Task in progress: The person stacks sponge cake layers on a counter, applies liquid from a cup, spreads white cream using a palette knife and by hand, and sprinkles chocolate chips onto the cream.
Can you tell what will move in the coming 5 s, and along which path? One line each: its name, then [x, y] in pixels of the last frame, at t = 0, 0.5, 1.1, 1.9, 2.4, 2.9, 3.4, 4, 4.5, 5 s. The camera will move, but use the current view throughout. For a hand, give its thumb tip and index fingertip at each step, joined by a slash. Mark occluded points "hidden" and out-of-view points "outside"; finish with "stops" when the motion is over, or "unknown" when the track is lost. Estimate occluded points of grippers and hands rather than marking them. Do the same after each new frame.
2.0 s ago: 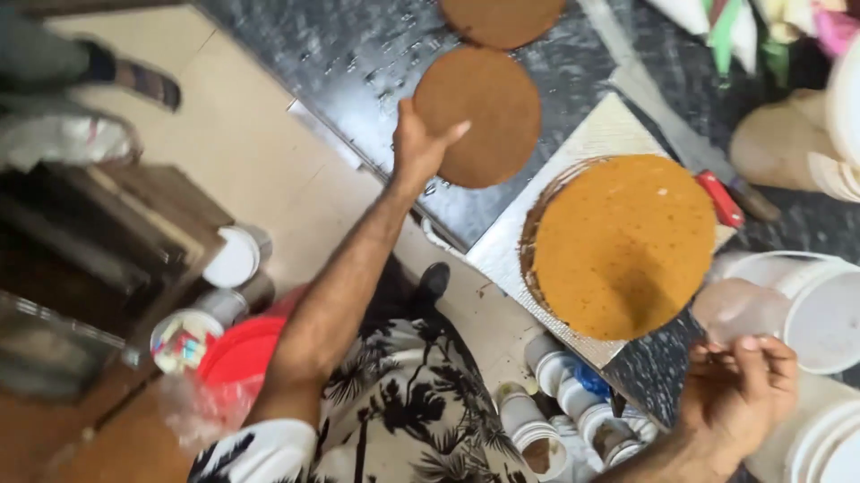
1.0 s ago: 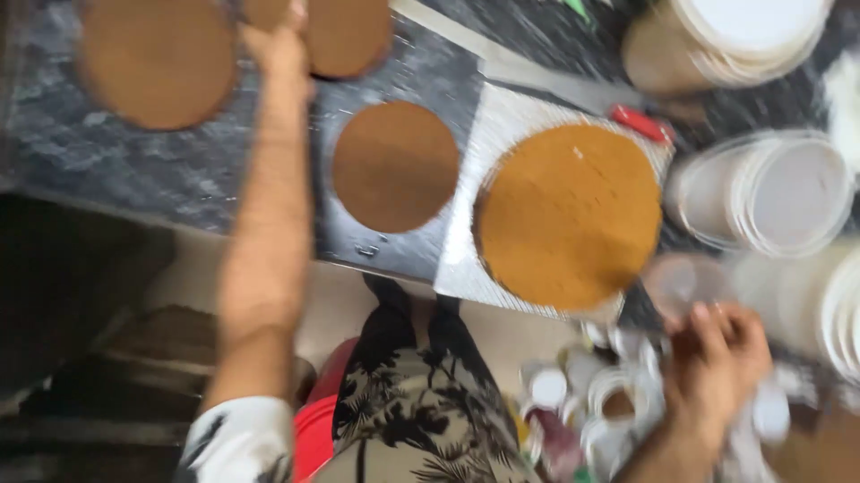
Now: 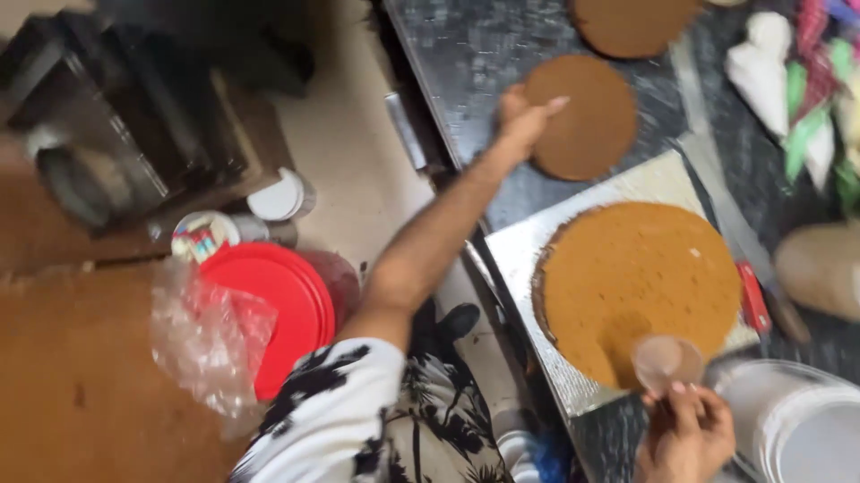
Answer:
small round brown sponge layer: [578, 117] [519, 202] hidden hidden hidden hidden hidden hidden hidden hidden
small clear plastic cup: [668, 364] [601, 359] hidden hidden hidden hidden hidden hidden hidden hidden
crumpled clear plastic bag: [208, 335] [208, 335] outside [452, 356] hidden hidden hidden hidden hidden hidden
round red bucket lid: [262, 319] [262, 319] [262, 319] [262, 319] [262, 319] [246, 306] [264, 335] [247, 413] [230, 355] [184, 341]
left hand: [569, 103]/[554, 87] [430, 218]/[406, 193] outside [474, 345]/[462, 319] [236, 428]/[243, 429] [259, 366]/[276, 361] [260, 404]/[279, 389] [262, 472]/[281, 463] [222, 423]/[240, 408] [171, 426]/[197, 415]
right hand: [677, 389]/[691, 392] [589, 359]/[602, 349] outside/[198, 449] [473, 346]/[458, 308] [505, 258]/[516, 230] [551, 387]/[568, 366] [561, 446]/[564, 430] [563, 461]/[557, 441] [510, 400]/[509, 387] [284, 265]/[310, 259]

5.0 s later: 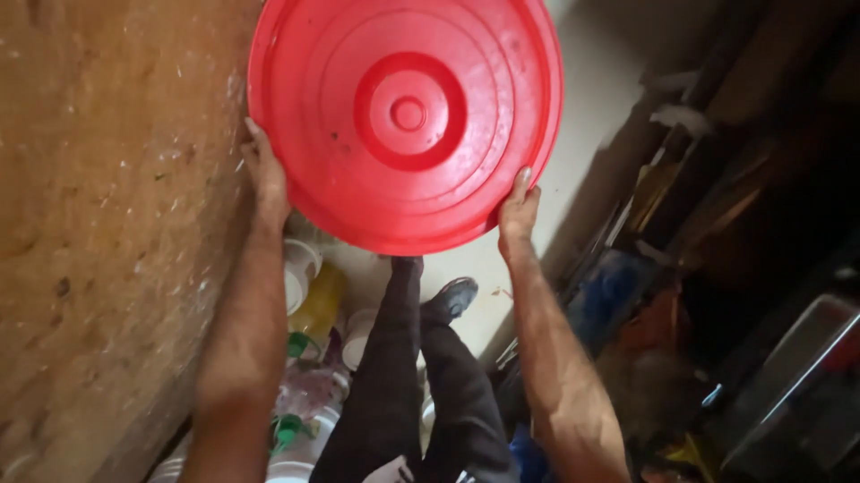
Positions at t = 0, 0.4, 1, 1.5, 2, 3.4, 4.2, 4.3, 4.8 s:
round red bucket lid: [407, 113] [415, 104] [431, 119] [439, 126] [477, 185] [295, 108] [341, 142] [389, 150] [592, 195]
left hand: [253, 127]/[268, 139] [271, 156]/[287, 154] [290, 148]/[287, 162] [289, 153]/[294, 163] [320, 180]/[336, 178] [251, 112]/[217, 107] [351, 188]/[315, 178] [397, 192]/[370, 178] [640, 264]/[631, 245]
right hand: [529, 167]/[525, 177] [552, 140]/[549, 155] [567, 156]/[563, 170] [585, 172]/[583, 180] [629, 264]/[639, 259] [537, 348]/[547, 329] [569, 373]/[583, 353] [582, 386]/[598, 368] outside

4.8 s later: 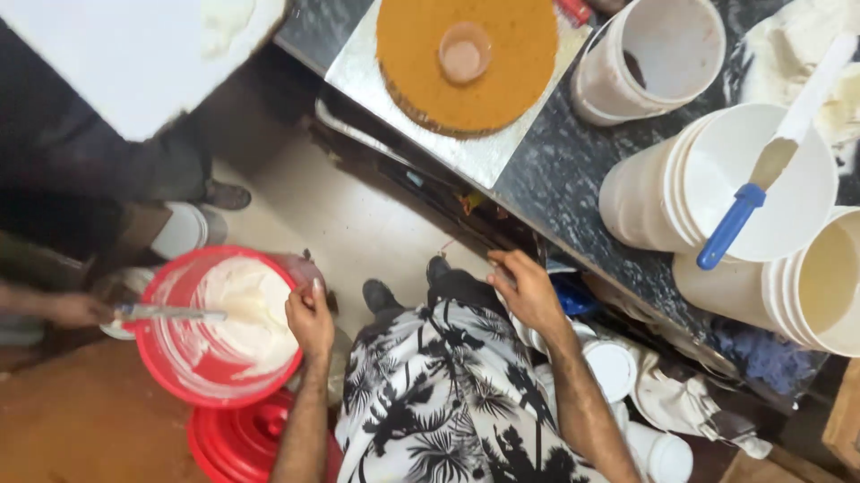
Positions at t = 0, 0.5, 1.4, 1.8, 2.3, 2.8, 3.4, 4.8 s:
small clear plastic cup: [464, 52] [464, 52] [635, 22] [625, 31] [613, 42] outside outside outside
white syrup bucket with handle: [652, 58] [652, 58] outside outside outside outside stops
left hand: [317, 286]/[307, 289] [373, 145]/[375, 132] [581, 44]/outside [569, 64]/outside [578, 51]/outside [462, 28]/outside [424, 24]/outside outside
right hand: [486, 276]/[487, 253] [425, 58]/[430, 56] [642, 32]/[665, 10] [623, 54]/[627, 43] [636, 57]/[639, 50] outside outside outside

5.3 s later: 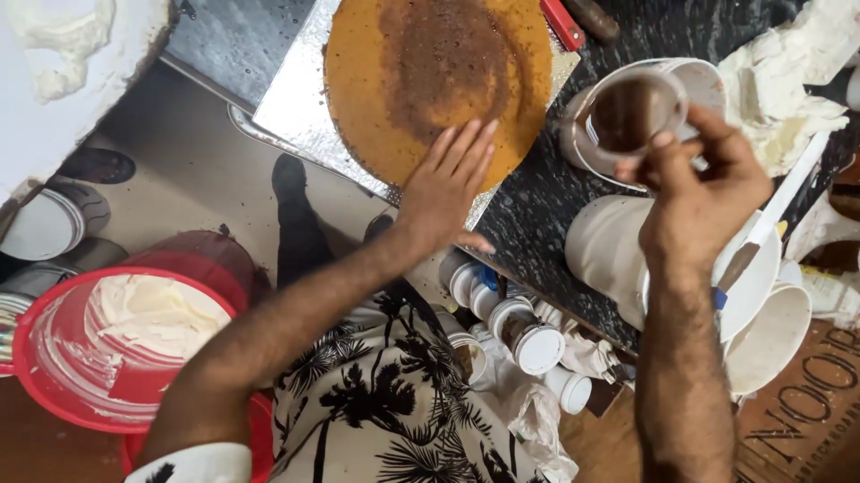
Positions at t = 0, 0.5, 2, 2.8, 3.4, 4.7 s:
small clear plastic cup: [634, 115] [543, 45] outside [626, 81] [576, 123] [487, 222]
white syrup bucket with handle: [648, 121] [648, 121] [648, 121] [648, 121] [648, 121] [691, 133]
left hand: [488, 249]/[486, 140] [448, 166]/[358, 64] [441, 128]/[367, 28] [479, 168]/[489, 46] [456, 238]/[454, 128] [520, 156]/[570, 49]
right hand: [666, 136]/[680, 108] [585, 67]/[598, 33] [551, 12]/outside [638, 108]/[654, 86] [573, 162]/[570, 167] [504, 238]/[513, 220]

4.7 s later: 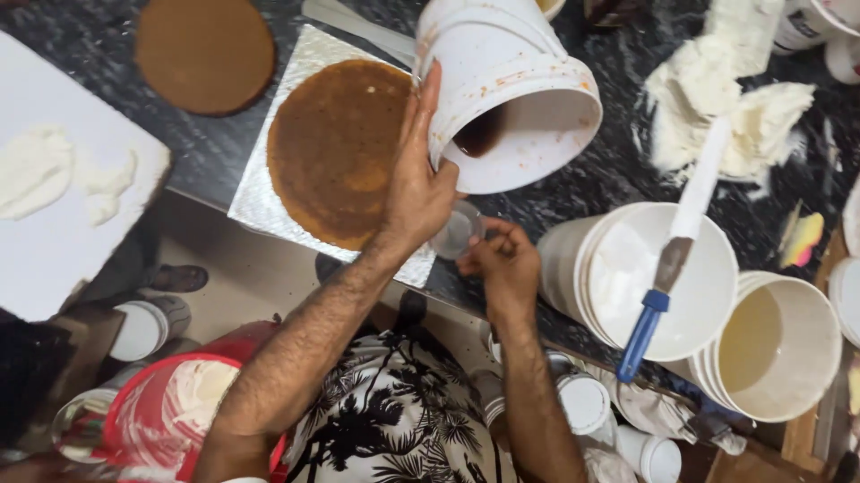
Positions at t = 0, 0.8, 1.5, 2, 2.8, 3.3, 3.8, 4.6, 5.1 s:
small clear plastic cup: [456, 229] [426, 143] [428, 143] [445, 175] [489, 156] [506, 138] [471, 186] [411, 119] [378, 23]
white syrup bucket with handle: [505, 91] [393, 47] [395, 41] hidden hidden hidden hidden hidden hidden
left hand: [445, 160]/[433, 66] [352, 107]/[309, 37] [349, 106]/[291, 24] unknown
right hand: [473, 239]/[480, 223] [448, 147]/[453, 132] [451, 150]/[455, 130] [469, 182]/[472, 162] [510, 166]/[516, 142] [527, 150]/[537, 126] [491, 193]/[498, 168] [431, 124]/[435, 98] [400, 28]/outside

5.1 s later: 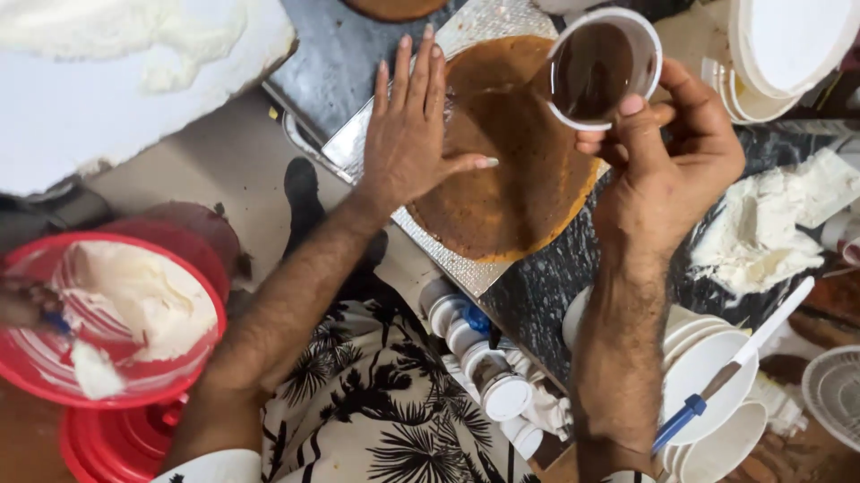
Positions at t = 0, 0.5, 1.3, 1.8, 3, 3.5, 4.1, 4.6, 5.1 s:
small clear plastic cup: [603, 68] [625, 40] [615, 222] [515, 267] [514, 221] [478, 247] [559, 145] [571, 124] [481, 237]
left hand: [491, 170]/[427, 56] [464, 180]/[457, 51] [442, 293]/[488, 200] [403, 303]/[386, 208] [410, 242]/[353, 131] [382, 234]/[350, 146] [434, 277]/[436, 164] [466, 206]/[477, 73] [381, 276]/[369, 175]
right hand: [630, 94]/[651, 62] [651, 66]/[680, 43] [627, 249]/[655, 239] [533, 295]/[556, 279] [530, 249]/[553, 234] [498, 269]/[522, 253] [579, 172]/[603, 157] [596, 145]/[615, 131] [496, 256]/[507, 248]

